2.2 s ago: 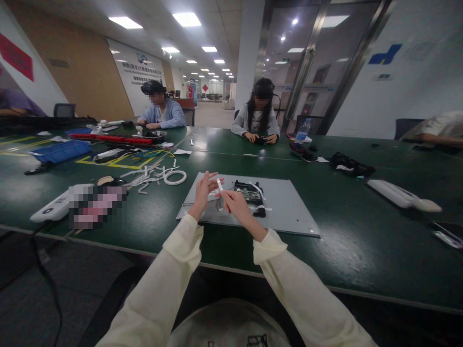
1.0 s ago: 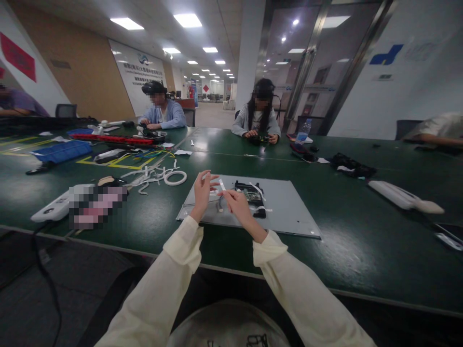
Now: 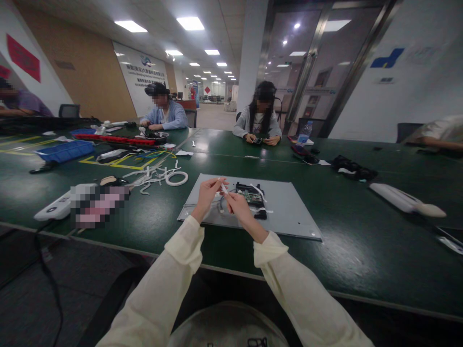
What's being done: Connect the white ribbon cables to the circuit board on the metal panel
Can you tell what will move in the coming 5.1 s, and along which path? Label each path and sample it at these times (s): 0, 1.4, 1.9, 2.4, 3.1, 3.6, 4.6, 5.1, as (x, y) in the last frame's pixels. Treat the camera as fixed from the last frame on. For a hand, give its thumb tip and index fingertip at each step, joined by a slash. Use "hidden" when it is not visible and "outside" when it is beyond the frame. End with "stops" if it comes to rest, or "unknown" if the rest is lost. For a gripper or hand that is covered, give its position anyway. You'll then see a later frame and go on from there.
left hand: (223, 181)/(226, 180) (216, 178)/(219, 178) (222, 180)/(226, 186) (212, 176)/(215, 180) (222, 188)/(223, 187) (224, 185)/(224, 185) (224, 193)/(223, 191) (224, 193)/(222, 190)
right hand: (223, 195)/(223, 204) (225, 196)/(220, 203) (226, 195)/(220, 202) (223, 197)/(221, 206) (236, 195)/(231, 188) (228, 198)/(227, 191) (228, 203)/(226, 199) (227, 203)/(226, 199)

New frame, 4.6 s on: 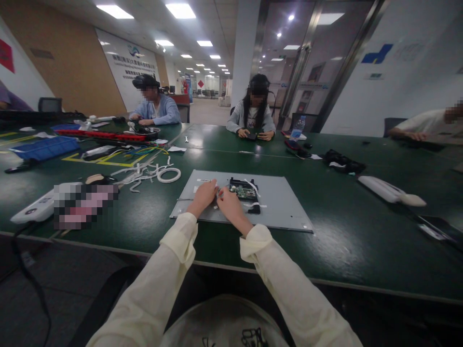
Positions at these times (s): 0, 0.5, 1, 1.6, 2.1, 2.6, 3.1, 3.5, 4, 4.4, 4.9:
grey metal panel: (242, 200) (242, 200) (242, 200) (242, 200) (242, 200) (242, 200) (242, 200) (242, 200) (243, 201) (265, 193) (312, 204)
circuit board in black frame: (244, 193) (244, 193) (244, 193) (244, 193) (244, 193) (244, 193) (244, 193) (244, 193) (244, 193) (261, 185) (301, 190)
short wavy white tape strip: (260, 205) (260, 205) (260, 205) (260, 205) (260, 205) (260, 205) (260, 205) (260, 205) (260, 205) (271, 199) (306, 206)
left hand: (218, 189)/(217, 187) (218, 189)/(215, 186) (218, 188)/(215, 186) (214, 199)/(214, 191) (208, 196)/(214, 195) (211, 194)/(215, 193) (213, 190)/(218, 188) (215, 191)/(219, 185) (211, 186)/(215, 175) (209, 182)/(211, 167) (213, 184)/(215, 171)
right hand: (221, 199)/(220, 195) (221, 198)/(220, 195) (221, 200)/(218, 196) (222, 198)/(220, 195) (222, 199)/(219, 194) (219, 200)/(218, 198) (219, 200)/(219, 201) (220, 201)/(218, 201) (210, 220)/(206, 206) (223, 195)/(222, 186) (258, 180)/(262, 176)

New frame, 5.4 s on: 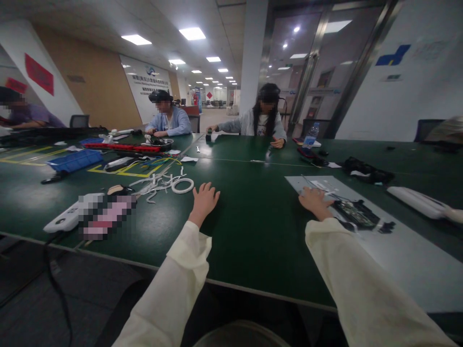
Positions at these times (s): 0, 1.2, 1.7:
grey metal panel: (376, 231) (392, 233) (392, 233)
circuit board in black frame: (358, 214) (373, 215) (376, 217)
left hand: (219, 193)/(217, 191) (255, 211)/(256, 200) (268, 221)/(271, 213)
right hand: (303, 195)/(305, 190) (327, 203)/(333, 200) (321, 204)/(330, 199)

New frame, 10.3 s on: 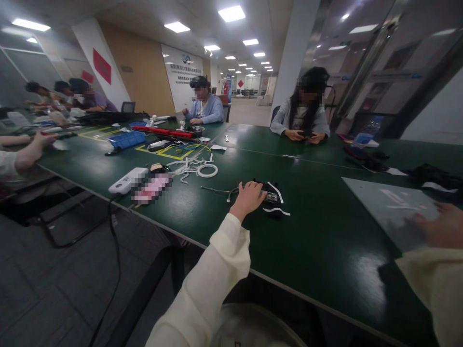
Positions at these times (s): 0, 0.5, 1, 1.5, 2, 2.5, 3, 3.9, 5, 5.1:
grey metal panel: (420, 222) (420, 222) (420, 222) (420, 222) (420, 222) outside (448, 254) (426, 246) (389, 237) (389, 237)
long white tape strip: (399, 206) (337, 202) (288, 198) (249, 196) (252, 199) (251, 196) stops
short wavy white tape strip: (276, 210) (276, 210) (276, 210) (276, 210) (276, 210) (276, 210) (276, 210) (276, 210) (279, 207) (287, 193)
left hand: (267, 193)/(264, 187) (267, 193)/(265, 188) (268, 194)/(267, 188) (264, 200)/(267, 190) (266, 197)/(266, 192) (268, 203)/(267, 190) (267, 202)/(262, 189) (270, 197)/(263, 186) stops

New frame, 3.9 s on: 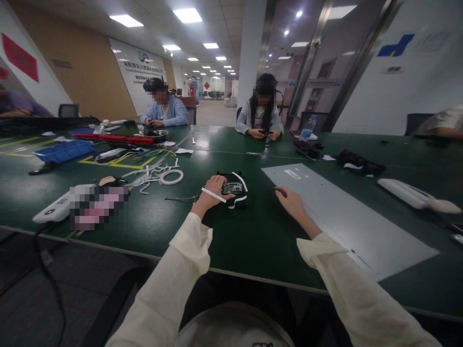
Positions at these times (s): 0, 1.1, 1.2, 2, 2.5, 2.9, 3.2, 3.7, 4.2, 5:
grey metal panel: (340, 214) (317, 213) (317, 213) (311, 213) (288, 213) (269, 215) stops
circuit board in black frame: (231, 188) (233, 190) (231, 188) (222, 180) (213, 173) (211, 172) (212, 172) (215, 177) (225, 180) (270, 200)
long white tape strip: (213, 195) (216, 197) (215, 196) (207, 192) (199, 188) (198, 187) (200, 189) (203, 190) (210, 192) (254, 206)
short wavy white tape strip: (238, 200) (239, 203) (245, 189) (256, 182) (241, 201) (226, 223) (231, 223) (244, 211) (288, 185) (303, 177)
left hand: (233, 195)/(226, 186) (235, 198)/(228, 187) (233, 197)/(227, 187) (226, 188)/(218, 179) (217, 179)/(207, 174) (215, 178)/(204, 173) (217, 180)/(206, 175) (220, 183)/(209, 177) (229, 187)/(220, 180) (271, 209)/(268, 198)
right hand: (277, 192)/(275, 189) (246, 197)/(250, 209) (256, 188)/(256, 199) (252, 205)/(254, 188) (242, 231)/(236, 205) (236, 252)/(222, 232) (239, 242)/(228, 234) (253, 220)/(247, 223) (297, 184)/(292, 172) (312, 178)/(302, 172)

